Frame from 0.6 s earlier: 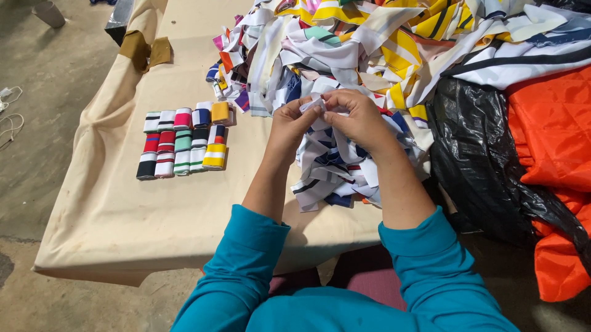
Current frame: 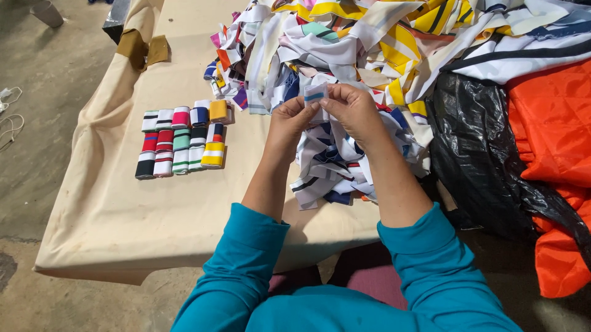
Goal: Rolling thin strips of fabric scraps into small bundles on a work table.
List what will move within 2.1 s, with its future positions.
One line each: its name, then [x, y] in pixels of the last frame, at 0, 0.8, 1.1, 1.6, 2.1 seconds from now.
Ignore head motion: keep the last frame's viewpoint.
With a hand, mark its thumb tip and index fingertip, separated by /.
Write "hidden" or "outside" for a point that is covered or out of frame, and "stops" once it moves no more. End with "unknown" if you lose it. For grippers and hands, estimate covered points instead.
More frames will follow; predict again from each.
white fabric roll with blue stripe: [315, 94] [196, 85] [148, 105] [141, 138] [146, 137]
left hand: [321, 104]/[320, 103] [200, 88]/[199, 82] [151, 108]/[146, 99] [150, 138]/[131, 130] [157, 139]/[133, 128]
right hand: [316, 101]/[318, 102] [324, 100]/[324, 93] [324, 100]/[324, 91] stops

